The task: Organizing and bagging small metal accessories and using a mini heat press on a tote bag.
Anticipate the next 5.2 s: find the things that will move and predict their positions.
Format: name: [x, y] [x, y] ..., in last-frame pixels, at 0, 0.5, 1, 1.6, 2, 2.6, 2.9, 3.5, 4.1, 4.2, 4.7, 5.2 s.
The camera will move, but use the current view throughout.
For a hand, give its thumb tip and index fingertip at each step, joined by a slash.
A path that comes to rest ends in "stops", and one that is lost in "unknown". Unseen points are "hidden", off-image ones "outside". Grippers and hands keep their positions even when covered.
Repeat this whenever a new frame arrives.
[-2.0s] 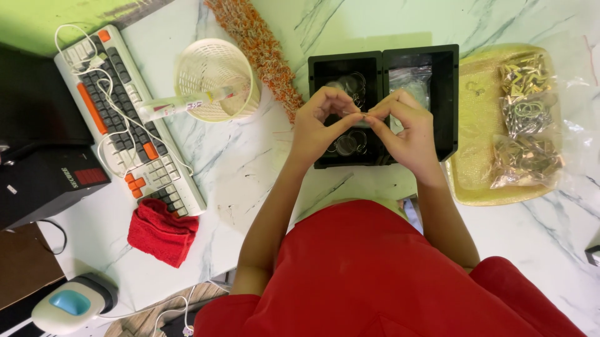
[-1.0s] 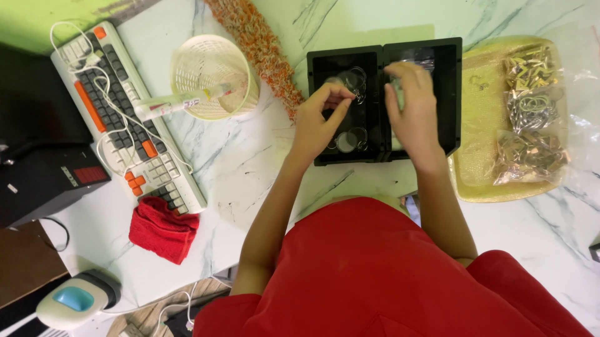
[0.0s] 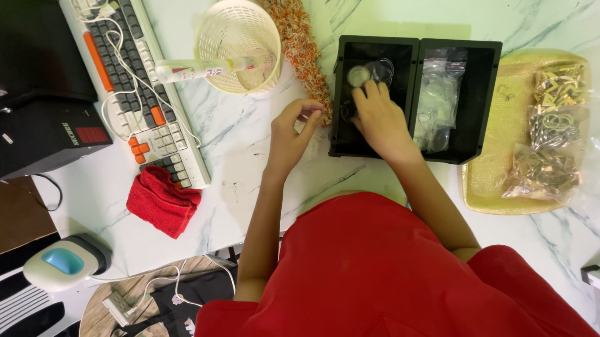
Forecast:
small clear zip bag: hidden [302, 140] [293, 136] [309, 121] [319, 105] [321, 111] [324, 114] [318, 119] [317, 119] [318, 119] [319, 118] [324, 116]
round clear keychain with metal ring: hidden hidden hidden hidden hidden hidden hidden [357, 95] [354, 97] [356, 95] [354, 100] [343, 103]
left hand: [318, 112]/[319, 105] [300, 128]/[294, 105] [296, 115]/[293, 104] [316, 111]/[306, 111] [322, 110]/[319, 106] [339, 131]/[326, 87] [340, 128]/[325, 88] [334, 129]/[322, 86] [332, 130]/[322, 87] [332, 131]/[322, 87] [335, 130]/[322, 87] [340, 125]/[327, 85]
right hand: [357, 124]/[356, 95] [349, 131]/[345, 107] [329, 116]/[327, 101] [330, 116]/[334, 114] [331, 115]/[339, 113] [337, 108]/[343, 98] [341, 104]/[348, 96] [353, 120]/[347, 96] [358, 93]/[363, 90] [368, 87]/[367, 88] [369, 93]/[368, 94] [351, 99]/[356, 91]

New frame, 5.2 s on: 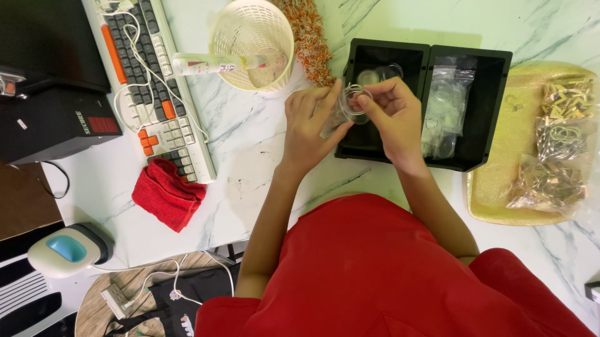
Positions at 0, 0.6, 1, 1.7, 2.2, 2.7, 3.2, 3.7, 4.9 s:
small clear zip bag: [335, 114] [333, 112] [328, 110] [333, 110] [342, 117] [363, 119] [430, 102] [487, 100] [457, 105]
round clear keychain with metal ring: [353, 102] [341, 104] [330, 108] hidden hidden hidden hidden hidden hidden
left hand: [350, 124]/[340, 83] [348, 118]/[332, 83] [344, 113]/[321, 76] [325, 108]/[319, 86] [334, 116]/[332, 101] [361, 121]/[359, 117] [410, 107]/[408, 104] [429, 88]/[433, 84] [315, 131]/[310, 114]
right hand: [363, 99]/[368, 91] [350, 102]/[359, 103] [346, 112]/[353, 102] [355, 108]/[363, 104] [354, 112]/[361, 95] [374, 117]/[387, 95] [433, 106]/[429, 101] [497, 75]/[513, 62] [364, 132]/[361, 102]

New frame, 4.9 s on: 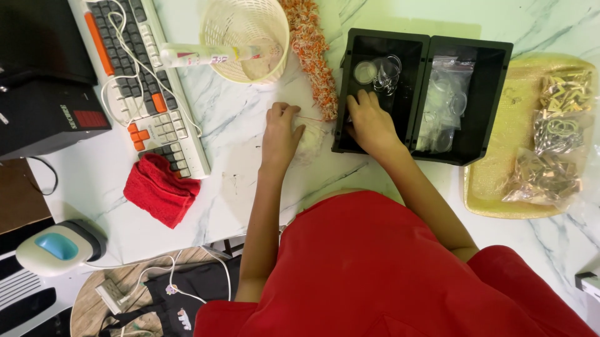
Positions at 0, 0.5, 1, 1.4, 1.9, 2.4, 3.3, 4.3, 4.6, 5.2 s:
small clear zip bag: [308, 139] [308, 138] [305, 135] [314, 121] [322, 104] [324, 115] [321, 111] [327, 117] [326, 117] [312, 111]
round clear keychain with metal ring: hidden [352, 112] [346, 104] [340, 121] [340, 122] [339, 122] [340, 103] [338, 110] [339, 109] [344, 104]
left hand: [303, 129]/[298, 111] [302, 126]/[300, 114] [310, 118]/[309, 114] [323, 115]/[315, 104] [334, 112]/[327, 111] [329, 115]/[326, 115] [332, 115]/[326, 89] [341, 124]/[330, 97] [341, 124]/[328, 96] [329, 121]/[307, 86]
right hand: [353, 129]/[350, 99] [352, 123]/[353, 108] [348, 107]/[343, 102] [332, 122]/[334, 115] [336, 118]/[344, 113] [337, 118]/[347, 118] [336, 114]/[341, 107] [343, 106]/[348, 103] [342, 109]/[346, 104] [351, 102]/[354, 77]

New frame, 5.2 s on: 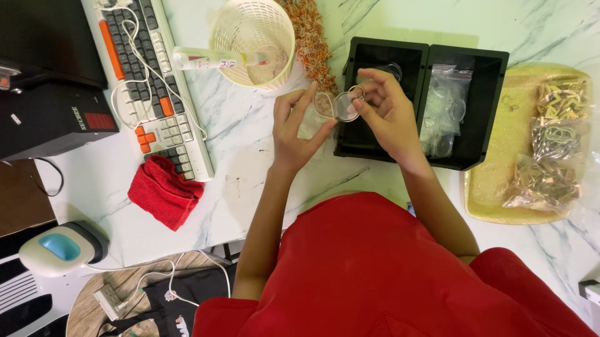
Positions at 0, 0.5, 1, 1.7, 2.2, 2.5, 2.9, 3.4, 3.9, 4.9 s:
small clear zip bag: [317, 110] [326, 112] [330, 113] [329, 109] [332, 110] [336, 112] [342, 113] [370, 110] [418, 105] [444, 113]
round clear keychain with metal ring: [348, 105] [347, 99] [338, 105] [336, 104] [333, 106] hidden hidden hidden hidden hidden
left hand: [333, 122]/[312, 86] [337, 122]/[323, 87] [342, 119]/[327, 85] [340, 119]/[324, 78] [324, 105]/[325, 93] [328, 106]/[327, 97] [342, 111]/[338, 93] [375, 108]/[372, 89] [417, 92]/[417, 82] [362, 89]/[367, 83]
right hand: [355, 103]/[359, 78] [359, 96]/[364, 77] [345, 103]/[351, 95] [349, 103]/[355, 96] [343, 115]/[349, 104] [352, 112]/[360, 105] [364, 110]/[372, 99] [387, 109]/[402, 94] [446, 99]/[442, 101] [377, 97]/[379, 72]

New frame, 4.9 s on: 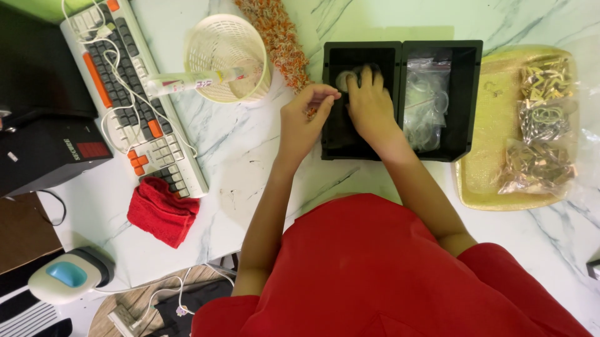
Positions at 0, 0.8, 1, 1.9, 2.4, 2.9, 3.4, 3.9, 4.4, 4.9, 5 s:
small clear zip bag: hidden [293, 153] [290, 156] [288, 148] [294, 128] [299, 120] [304, 139] [298, 138] stops
round clear keychain with metal ring: [369, 75] [330, 136] [328, 138] hidden hidden [310, 146] stops
left hand: [330, 99]/[334, 93] [290, 146]/[284, 126] [288, 146]/[281, 133] [290, 134]/[284, 122] [299, 134]/[291, 131] [297, 131]/[290, 126] [320, 153]/[305, 117] [319, 147]/[303, 116] stops
right hand: [351, 103]/[349, 79] [330, 146]/[331, 120] [326, 137]/[329, 113] [299, 145]/[297, 139] [303, 138]/[308, 132] [312, 128]/[319, 124] [317, 125]/[319, 122] [334, 110]/[334, 107] [338, 114]/[331, 91] [337, 109]/[335, 103] [339, 103]/[339, 99]

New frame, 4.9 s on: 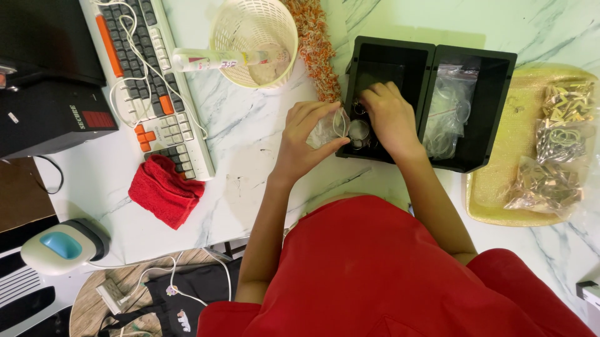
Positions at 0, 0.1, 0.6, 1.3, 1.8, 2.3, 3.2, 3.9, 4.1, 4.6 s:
small clear zip bag: [328, 128] [328, 128] [330, 126] [336, 118] [337, 115] [334, 117] [340, 121] [350, 122] [359, 119] [386, 116]
round clear keychain with metal ring: [362, 106] [363, 101] [363, 97] [349, 106] [345, 106] [335, 115] hidden hidden hidden hidden
left hand: [346, 141]/[336, 105] [347, 140]/[337, 104] [348, 138]/[337, 102] [350, 124]/[334, 91] [350, 120]/[330, 92] [347, 119]/[331, 92] [335, 117]/[334, 101] [351, 124]/[345, 106] [356, 121]/[349, 100] [379, 114]/[373, 91]
right hand: [366, 105]/[364, 98] [369, 98]/[370, 94] [375, 96]/[368, 81] [355, 107]/[363, 85] [356, 105]/[365, 92] [346, 115]/[348, 101] [352, 126]/[359, 112] [361, 125]/[366, 111] [373, 120]/[382, 106] [401, 114]/[408, 110]

